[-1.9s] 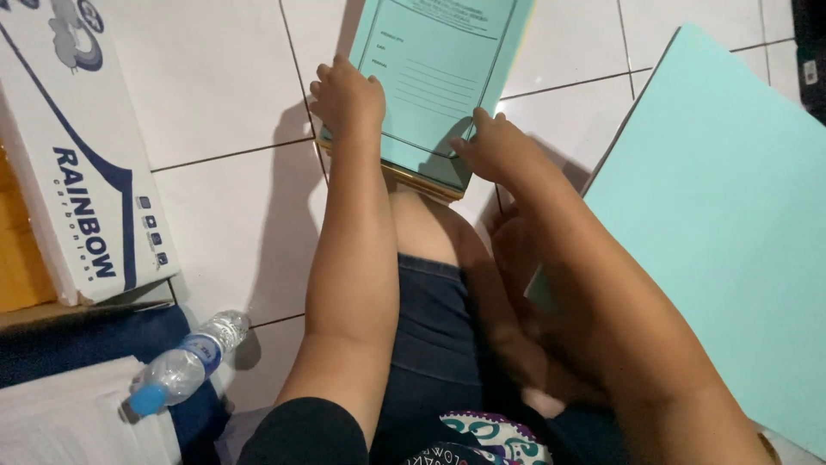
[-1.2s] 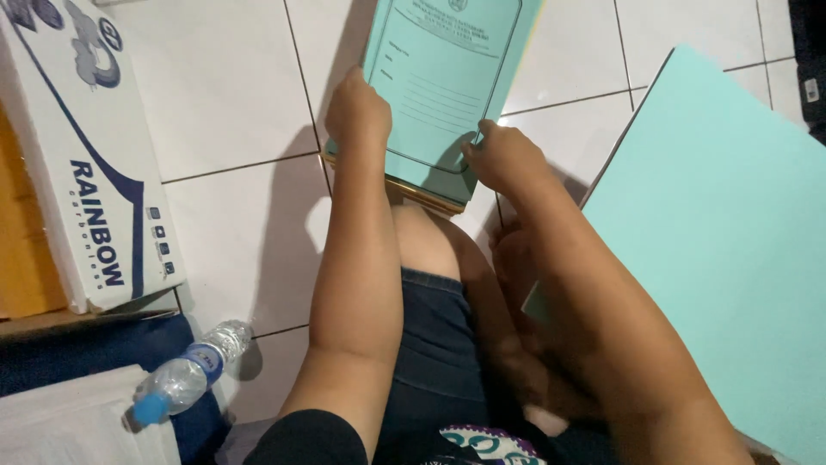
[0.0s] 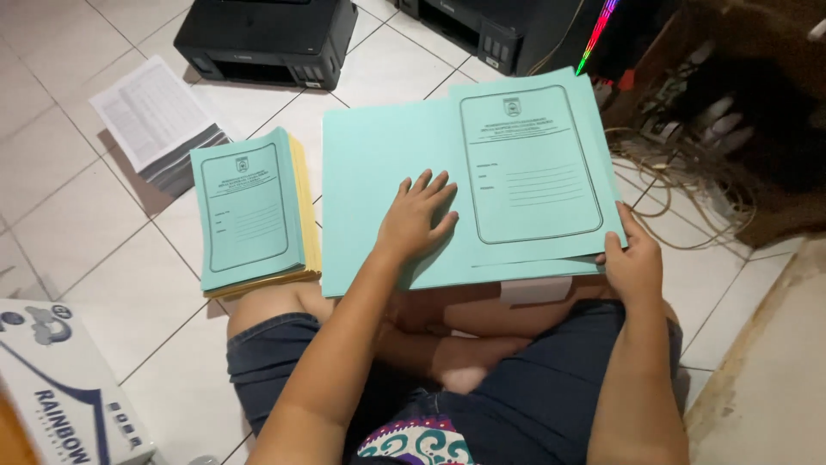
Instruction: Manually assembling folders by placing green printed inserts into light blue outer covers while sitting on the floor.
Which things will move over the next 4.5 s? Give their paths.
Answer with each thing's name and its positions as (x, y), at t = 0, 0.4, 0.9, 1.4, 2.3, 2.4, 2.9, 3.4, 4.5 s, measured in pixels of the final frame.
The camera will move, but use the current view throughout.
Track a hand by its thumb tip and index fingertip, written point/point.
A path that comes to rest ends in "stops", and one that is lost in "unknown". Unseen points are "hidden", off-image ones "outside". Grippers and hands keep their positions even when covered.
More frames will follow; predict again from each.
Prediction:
green printed folder: (536, 168) (533, 173) (530, 175) (528, 176) (525, 177) (523, 178) (521, 159) (456, 185) (455, 201)
left hand: (456, 215)/(454, 187) (465, 220)/(456, 181) (462, 226)/(453, 182) (462, 228)/(453, 183) (460, 231)/(451, 186) (460, 231)/(450, 186) (449, 219)/(449, 188) (214, 170)/(242, 123) (409, 167)/(401, 131)
right hand: (613, 236)/(617, 204) (614, 245)/(612, 209) (612, 252)/(608, 216) (607, 253)/(604, 220) (595, 237)/(604, 220) (589, 236)/(599, 219) (488, 234)/(487, 211) (448, 244)/(450, 209) (416, 137)/(417, 107)

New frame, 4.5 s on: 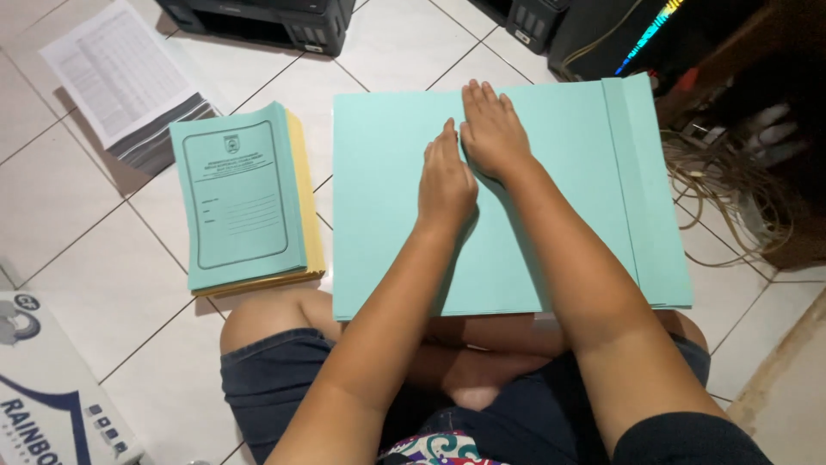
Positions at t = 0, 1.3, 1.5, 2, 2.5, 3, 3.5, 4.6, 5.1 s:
green printed folder: (497, 200) (501, 192) (503, 192) (490, 193) (496, 193) (505, 187) (519, 186) (512, 190) (506, 188)
left hand: (456, 163)/(451, 120) (499, 165)/(494, 133) (501, 161)/(493, 129) (503, 167)/(492, 125) (493, 156)/(484, 123) (522, 264)/(507, 222) (517, 156)/(501, 119) (475, 188)/(466, 149) (495, 200)/(480, 158)
right hand: (463, 126)/(466, 89) (587, 163)/(623, 136) (596, 201)/(635, 171) (589, 112)/(625, 75) (603, 150)/(635, 114) (597, 219)/(638, 184) (612, 223)/(656, 186) (493, 118)/(501, 80) (606, 198)/(638, 164)

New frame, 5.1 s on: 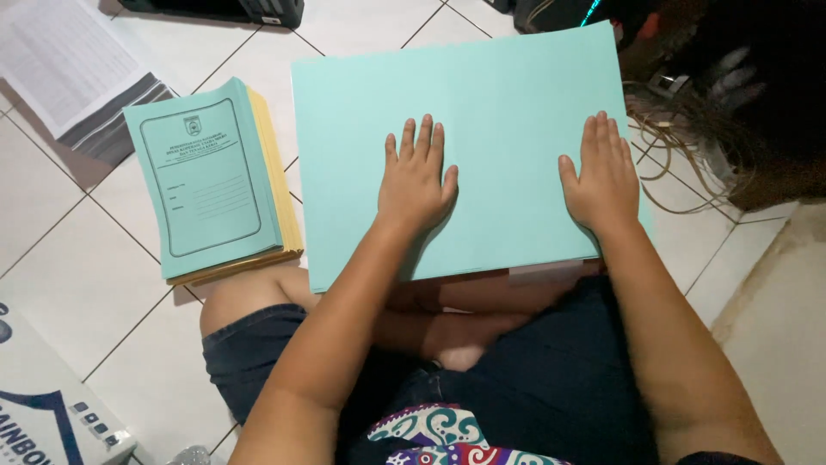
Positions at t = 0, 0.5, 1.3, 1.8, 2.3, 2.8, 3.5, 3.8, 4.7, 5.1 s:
green printed folder: (467, 158) (467, 152) (459, 179) (458, 169) (456, 168) (361, 136) stops
green printed folder: (204, 180) (204, 180) (204, 180) (204, 180) (204, 180) (204, 180) (204, 180) (207, 176) (158, 178) (270, 131)
left hand: (455, 169)/(438, 129) (470, 175)/(462, 138) (462, 93)/(450, 60) (463, 79)/(455, 44) unknown
right hand: (563, 158)/(592, 122) (563, 157)/(592, 124) (556, 74)/(572, 39) (602, 202)/(615, 160) (575, 236)/(602, 185) (460, 238)/(456, 196) (238, 262)/(246, 222) (261, 215)/(273, 178) (236, 217)/(249, 176) (385, 166)/(388, 106)

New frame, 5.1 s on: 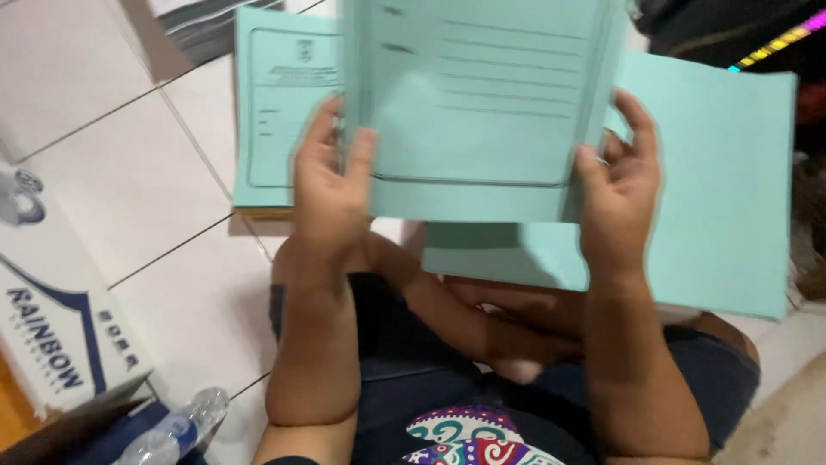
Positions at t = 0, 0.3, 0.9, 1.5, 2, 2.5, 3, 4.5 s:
green printed folder: (480, 84) (746, 138) (694, 174) (683, 176) (686, 178) (689, 179) (697, 182) (604, 175)
left hand: (367, 142)/(339, 103) (624, 184)/(619, 149) (605, 197)/(611, 147) (599, 223)/(605, 155) (593, 225)/(604, 171) (590, 226)/(601, 173) (589, 226)/(600, 175) (585, 163)/(593, 132)
right hand: (577, 158)/(613, 92) (795, 253)/outside (759, 254)/(780, 222) (750, 255)/(771, 224) (750, 258)/(773, 230) (751, 256)/(764, 232) (773, 254)/(771, 225) (548, 238)/(560, 197)

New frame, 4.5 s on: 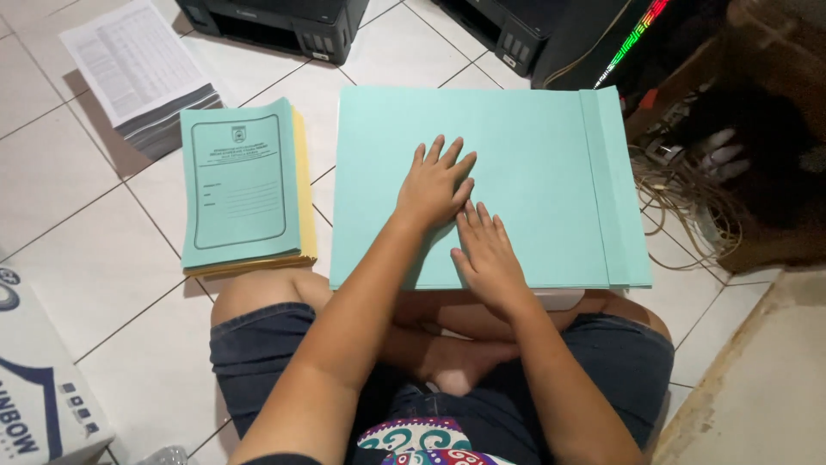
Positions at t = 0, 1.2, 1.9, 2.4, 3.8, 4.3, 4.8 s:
left hand: (470, 182)/(474, 157) (449, 181)/(446, 146) (473, 184)/(471, 151) (475, 187)/(474, 150) (474, 175)/(457, 138) (504, 282)/(496, 236) (501, 150)/(481, 117)
right hand: (450, 248)/(458, 213) (460, 129)/(466, 97) (512, 228)/(530, 192) (578, 207)/(611, 180) (582, 125)/(597, 94) (592, 192)/(618, 163) (594, 187)/(623, 158)

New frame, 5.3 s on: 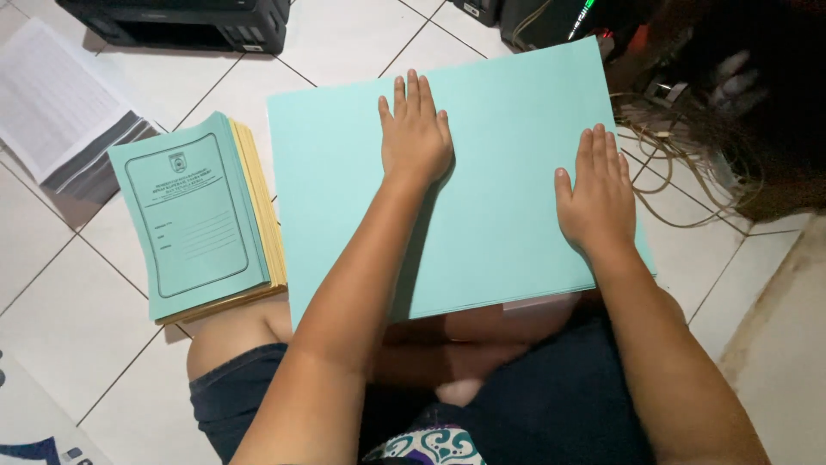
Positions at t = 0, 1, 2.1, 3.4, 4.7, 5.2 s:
green printed folder: (454, 189) (452, 181) (479, 185) (460, 179) (415, 188) (415, 188)
left hand: (441, 116)/(418, 80) (410, 210)/(403, 168) (488, 283)/(474, 233) (458, 288)/(449, 241) (178, 245)/(171, 252) (175, 246)/(172, 250)
right hand: (563, 173)/(592, 133) (419, 168)/(417, 125) (599, 208)/(635, 170) (576, 211)/(612, 173) (248, 229)/(264, 201) (244, 242)/(253, 223)

